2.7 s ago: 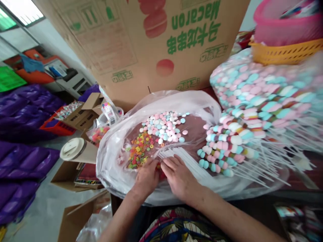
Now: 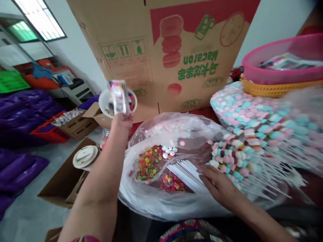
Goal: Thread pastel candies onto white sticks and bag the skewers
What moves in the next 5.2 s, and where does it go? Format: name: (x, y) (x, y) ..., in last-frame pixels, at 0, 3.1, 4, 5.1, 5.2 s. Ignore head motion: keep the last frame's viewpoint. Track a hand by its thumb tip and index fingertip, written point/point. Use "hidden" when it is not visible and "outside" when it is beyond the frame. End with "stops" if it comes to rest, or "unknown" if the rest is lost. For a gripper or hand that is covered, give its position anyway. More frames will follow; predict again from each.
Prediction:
white bowl of gold twist ties: (118, 103) hidden (189, 141) stops
thick stack of printed wrappers: (119, 97) (148, 176) (155, 176) stops
clear printed candy wrapper: hidden hidden (206, 172) (212, 164) (211, 167)
left hand: (126, 111)/(126, 108) (182, 164)/(185, 164) (214, 181)/(208, 177) (201, 168)/(208, 164) (201, 169)/(209, 165)

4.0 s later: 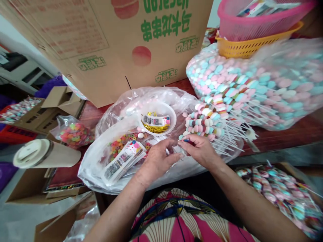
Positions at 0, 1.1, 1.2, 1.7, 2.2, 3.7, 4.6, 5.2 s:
clear printed candy wrapper: (174, 146) (178, 137) (177, 140) (174, 143) (175, 146) (172, 154) (174, 160) (172, 158)
pastel candy skewer: hidden hidden hidden (205, 138) (205, 143) (187, 149) (186, 154) (188, 154)
left hand: (180, 152)/(176, 150) (167, 144)/(175, 138) (167, 144)/(175, 139) (167, 143)/(166, 154) (168, 144)/(161, 158) (179, 166)/(178, 150) (178, 169)/(171, 158) (178, 173)/(176, 147)
right hand: (178, 143)/(181, 148) (254, 100)/(252, 108) (263, 100)/(258, 107) (249, 139)/(233, 137) (249, 144)/(233, 144) (203, 145)/(197, 149) (206, 149)/(200, 153) (204, 149)/(199, 153)

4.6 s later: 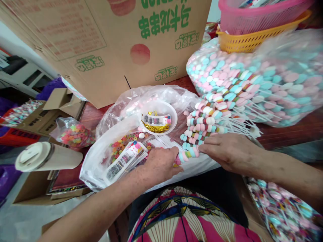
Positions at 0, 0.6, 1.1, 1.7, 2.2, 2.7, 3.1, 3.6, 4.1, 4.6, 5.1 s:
clear printed candy wrapper: (176, 160) (174, 158) (169, 161) (174, 165) (183, 159) (172, 165) (165, 156) (169, 156) (158, 163) (146, 169) (144, 153)
pastel candy skewer: (188, 154) (190, 154) (182, 159) (184, 165) (183, 160) (167, 171) (164, 161) (169, 159) (157, 166) (145, 173) (144, 157)
left hand: (180, 170)/(173, 159) (180, 174)/(177, 147) (180, 184)/(171, 172) (185, 186)/(177, 174) (194, 175)/(189, 156) (174, 158)/(174, 169) (167, 148)/(169, 159) (175, 160)/(175, 166) (169, 171)/(167, 175) (148, 152)/(151, 160) (144, 137)/(149, 142)
right hand: (209, 149)/(202, 153) (206, 149)/(202, 153) (208, 157)/(199, 156) (203, 163)/(198, 165) (194, 160)/(189, 162) (194, 149)/(194, 155) (182, 144)/(182, 144) (171, 150)/(176, 158) (174, 169)/(176, 174) (160, 130)/(160, 132) (162, 118)/(162, 123)

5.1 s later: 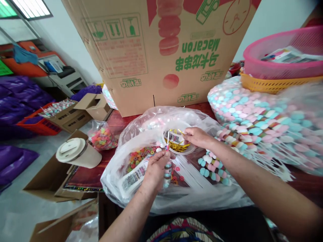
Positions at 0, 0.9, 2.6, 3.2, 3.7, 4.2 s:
clear printed candy wrapper: (167, 168) (179, 165) hidden hidden hidden hidden
pastel candy skewer: (167, 172) (179, 168) hidden hidden hidden hidden
gold twist tie: (182, 133) (180, 158) hidden hidden hidden hidden
left hand: (171, 153)/(172, 158) (179, 159)/(179, 170) unknown
right hand: (185, 137)/(184, 142) (183, 164)/(176, 155) (236, 196)/(237, 189) unknown

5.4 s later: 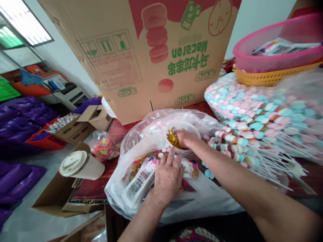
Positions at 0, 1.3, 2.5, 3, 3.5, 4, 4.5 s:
left hand: (181, 168)/(180, 156) (164, 154)/(166, 151) (179, 160)/(173, 160) (181, 160)/(173, 149) (198, 173)/(209, 177) (180, 159)/(177, 158) (177, 157)/(178, 159)
right hand: (174, 138)/(175, 135) (171, 133)/(173, 131) (201, 159)/(199, 159) (291, 161)/(291, 162) (228, 188)/(225, 183) (203, 172)/(206, 181) (188, 158)/(186, 156)

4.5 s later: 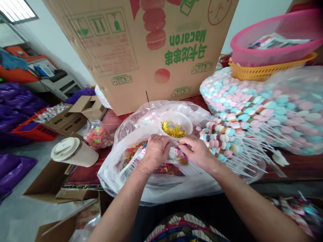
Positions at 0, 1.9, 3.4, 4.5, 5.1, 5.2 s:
clear printed candy wrapper: (174, 146) (175, 147) (166, 151) (162, 146) (161, 152) (163, 153)
pastel candy skewer: hidden (247, 111) (195, 134) hidden (185, 144) (186, 143)
left hand: (170, 145)/(171, 147) (167, 154)/(172, 154) (160, 152)/(163, 164) (154, 147)/(154, 156) (156, 151)/(155, 154) (159, 156)/(157, 153)
right hand: (180, 145)/(178, 143) (262, 110)/(259, 116) (229, 138)/(222, 136) unknown

